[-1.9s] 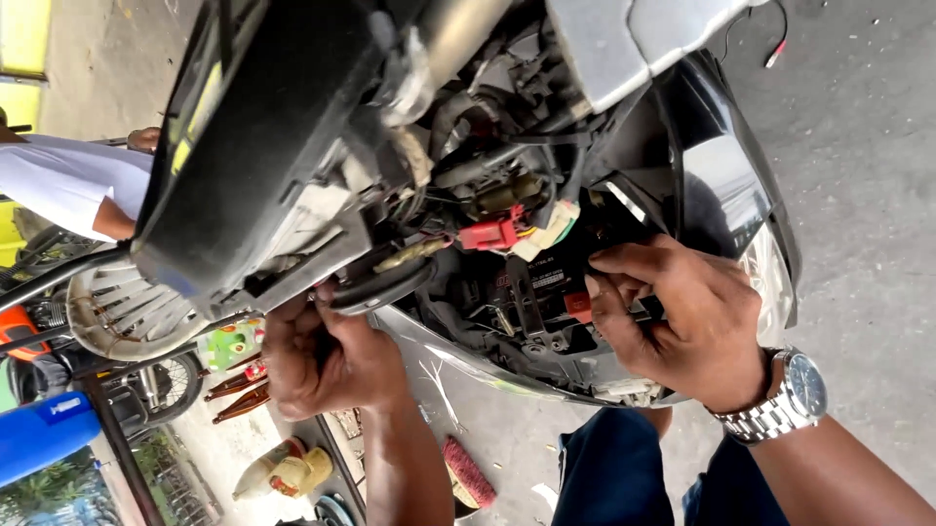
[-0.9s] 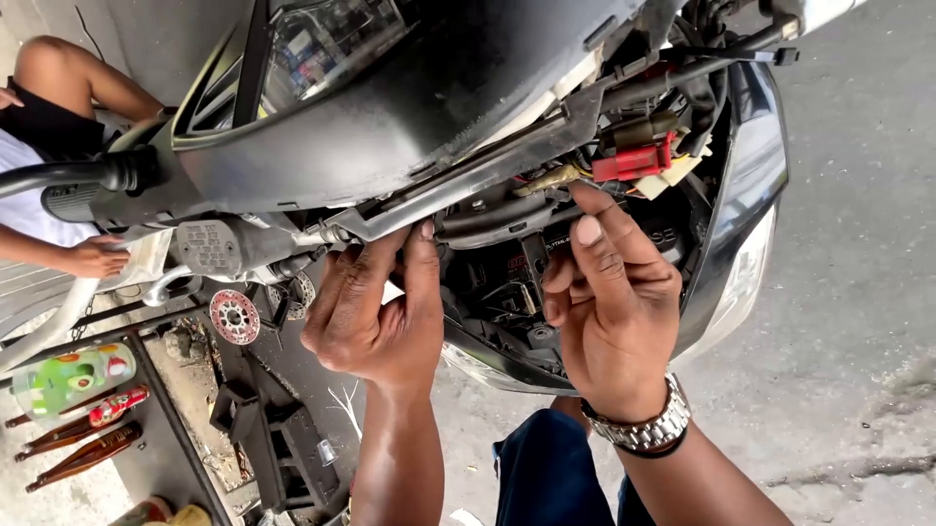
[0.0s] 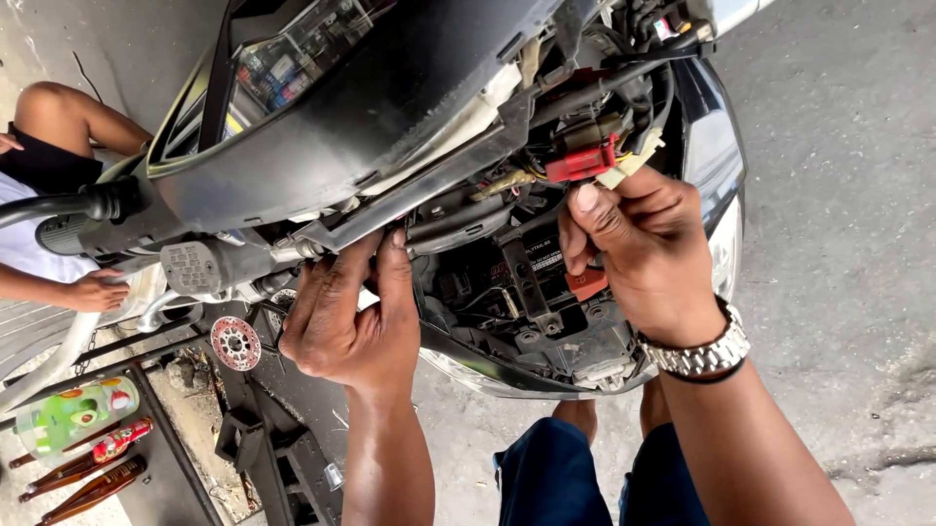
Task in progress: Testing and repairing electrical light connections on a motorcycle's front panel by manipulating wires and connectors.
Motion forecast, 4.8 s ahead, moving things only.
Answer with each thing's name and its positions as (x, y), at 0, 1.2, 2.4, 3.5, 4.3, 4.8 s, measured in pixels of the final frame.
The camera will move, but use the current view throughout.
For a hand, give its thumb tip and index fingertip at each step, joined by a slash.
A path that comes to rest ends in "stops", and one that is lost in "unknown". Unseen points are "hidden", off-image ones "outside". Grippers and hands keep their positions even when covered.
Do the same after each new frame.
wire bundle with red and white connectors: (600, 164) (596, 166) (611, 167) (621, 162) (608, 172) (625, 174)
left hand: (392, 234)/(373, 231) (538, 210)/(541, 198) (572, 245)/(570, 259) (515, 208)/(508, 204) (524, 227)/(514, 254) (443, 288)/(426, 283)
right hand: (573, 192)/(570, 228) (609, 201)/(582, 213) (605, 221)/(589, 216) (593, 195)/(586, 189) (592, 202)/(593, 216) (598, 215)/(598, 229)

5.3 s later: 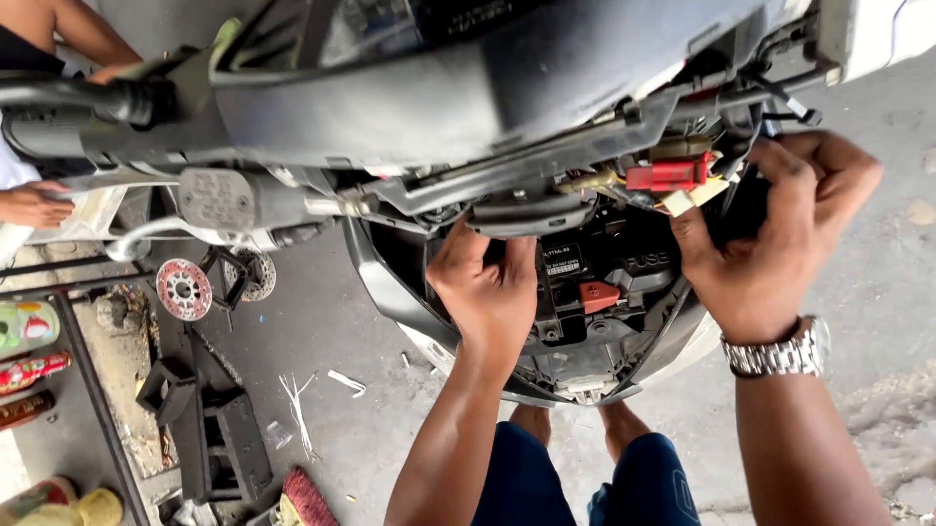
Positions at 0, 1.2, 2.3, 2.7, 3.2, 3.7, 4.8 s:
wire bundle with red and white connectors: (676, 183) hidden (659, 170) (667, 158) hidden hidden (674, 166)
left hand: (522, 215)/(522, 225) (534, 230)/(529, 252) (591, 184)/(613, 177) (632, 161)/(650, 169) (620, 187)/(641, 212) (581, 261)/(601, 280) (629, 198)/(610, 181)
right hand: (694, 193)/(753, 146) (673, 179)/(692, 252) (678, 186)/(683, 189) (681, 186)/(687, 183) (694, 167)/(709, 161) (707, 156)/(733, 141) (667, 216)/(727, 177)

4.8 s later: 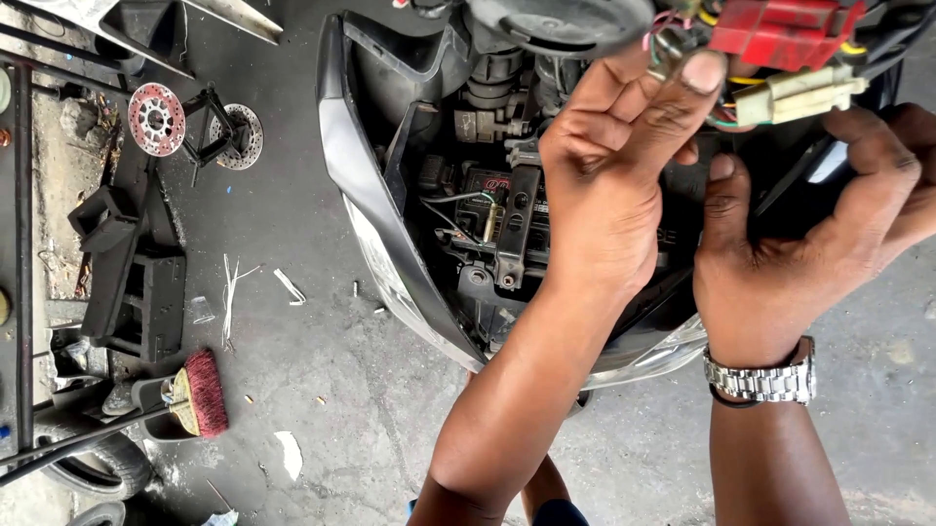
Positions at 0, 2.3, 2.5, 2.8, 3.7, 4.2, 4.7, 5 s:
wire bundle with red and white connectors: (782, 61) (697, 61) (723, 61) (765, 53) (804, 64) stops
left hand: (705, 77)/(685, 61) (712, 81)/(683, 88) (702, 64)/(622, 123) (708, 59)/(654, 105) (651, 41)/outside (670, 53)/outside (674, 40)/outside (659, 69)/outside

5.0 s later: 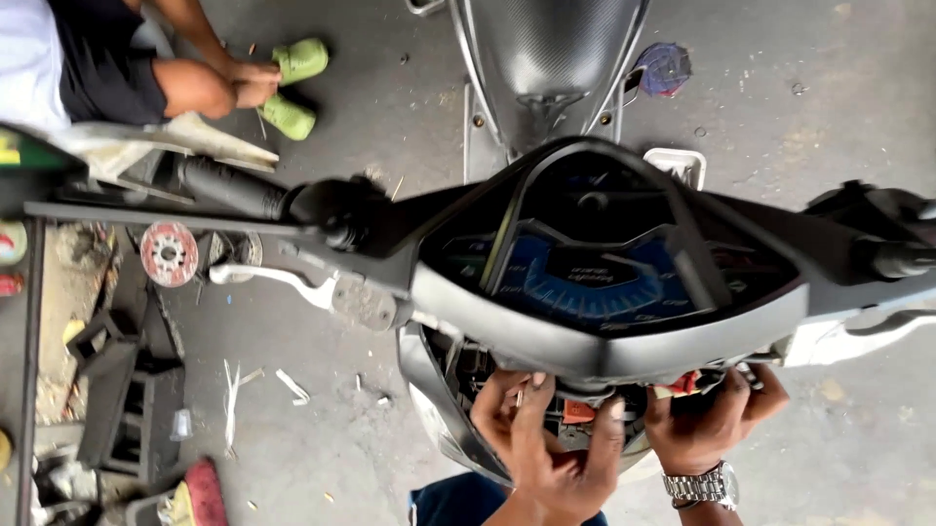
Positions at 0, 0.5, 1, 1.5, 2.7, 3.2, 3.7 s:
left hand: (615, 406)/(547, 377) (536, 366)/(524, 354) (546, 362)/(540, 354) (551, 371)/(546, 367) outside/(910, 138) outside/(851, 15) unknown
right hand: (657, 389)/(724, 364) (642, 381)/(697, 378) (637, 390)/(687, 383) (690, 386)/(737, 364) outside unknown

